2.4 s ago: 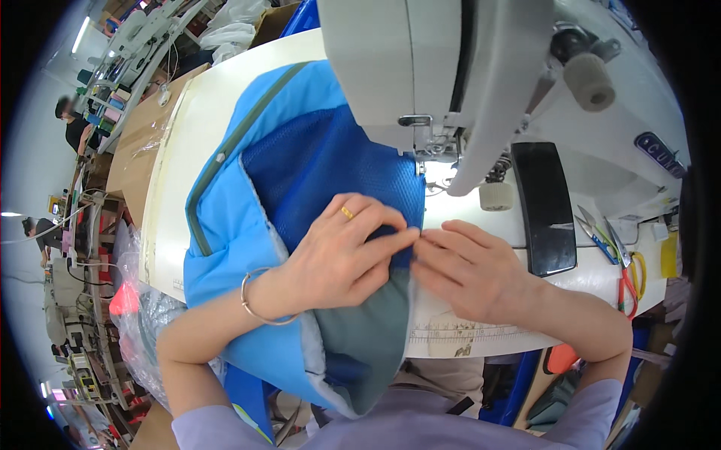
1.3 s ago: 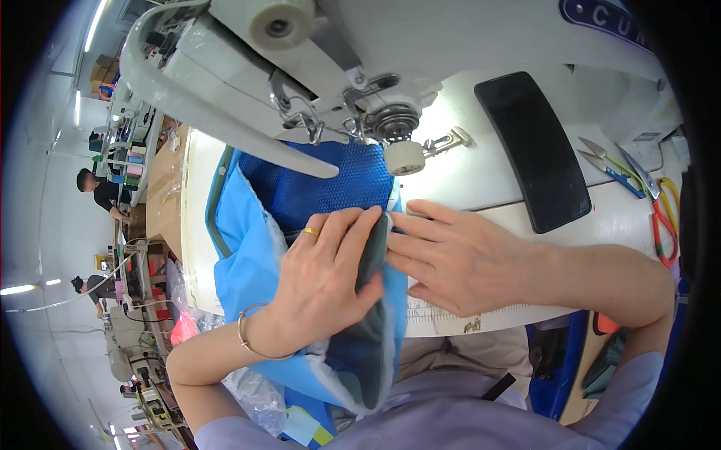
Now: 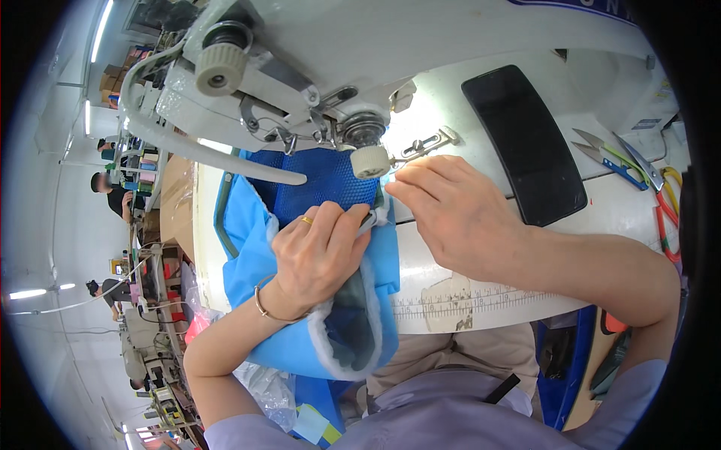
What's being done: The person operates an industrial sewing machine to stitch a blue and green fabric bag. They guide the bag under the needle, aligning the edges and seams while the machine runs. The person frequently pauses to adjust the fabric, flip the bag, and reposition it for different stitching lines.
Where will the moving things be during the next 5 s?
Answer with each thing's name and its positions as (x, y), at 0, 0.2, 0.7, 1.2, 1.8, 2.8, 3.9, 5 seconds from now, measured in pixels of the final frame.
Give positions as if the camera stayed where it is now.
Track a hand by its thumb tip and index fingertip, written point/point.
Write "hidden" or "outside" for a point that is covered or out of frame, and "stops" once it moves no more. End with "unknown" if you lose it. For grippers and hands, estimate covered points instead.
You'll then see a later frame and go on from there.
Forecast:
blue and green fabric bag: (306, 245) (307, 246) (308, 248) (307, 251) (308, 251) (303, 241) (306, 235) (306, 215)
left hand: (357, 229)/(364, 205) (360, 229)/(366, 205) (356, 231)/(373, 210) (362, 251)/(372, 226) (366, 259)/(379, 225) (362, 236)/(379, 208) (380, 248)/(396, 213) (367, 187)/(378, 177)
right hand: (415, 221)/(396, 197) (418, 224)/(393, 202) (424, 225)/(400, 206) (415, 248)/(407, 228) (418, 243)/(407, 224) (412, 223)/(411, 213) (430, 242)/(416, 230) (433, 196)/(405, 178)

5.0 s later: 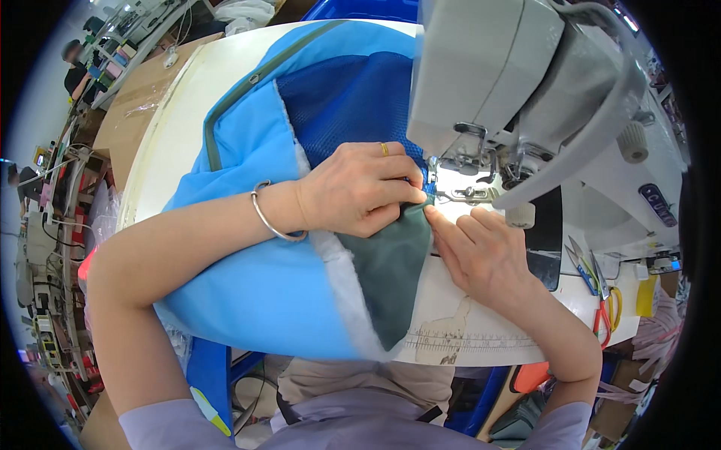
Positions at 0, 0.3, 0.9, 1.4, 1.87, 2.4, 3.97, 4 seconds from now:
blue and green fabric bag: (306, 197) (304, 179) (304, 178) (305, 170) (305, 166) (307, 162) (286, 223) (276, 223)
left hand: (391, 200)/(410, 197) (376, 196)/(415, 188) (375, 194)/(417, 182) (372, 193)/(417, 182) (373, 185)/(420, 180) (369, 178)/(418, 169) (129, 324)/(114, 303) (146, 331)/(135, 312)
right hand: (443, 236)/(432, 210) (444, 228)/(432, 202) (441, 226)/(428, 197) (440, 229)/(424, 197) (440, 226)/(427, 197) (444, 222)/(432, 193) (356, 341)/(358, 318) (344, 340)/(344, 319)

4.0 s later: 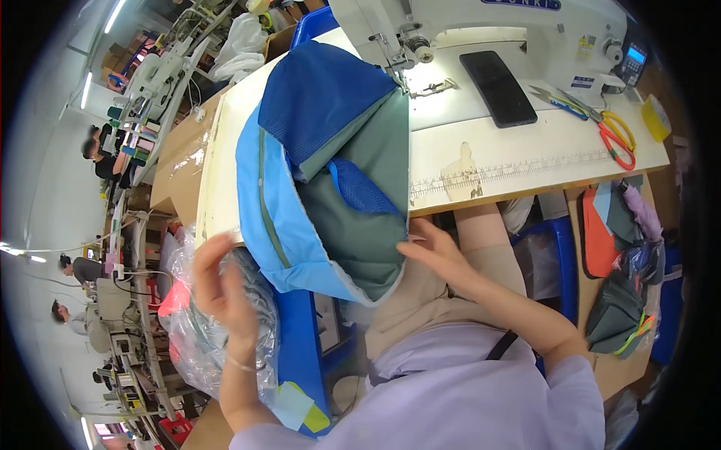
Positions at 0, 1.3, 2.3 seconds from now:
blue and green fabric bag: (323, 169) (344, 162) (336, 171)
left hand: (236, 259)/(228, 235) (386, 178)/(422, 163) (399, 301)/(394, 294)
right hand: (404, 245)/(400, 234) (390, 314)/(405, 300) (435, 288)/(431, 272)

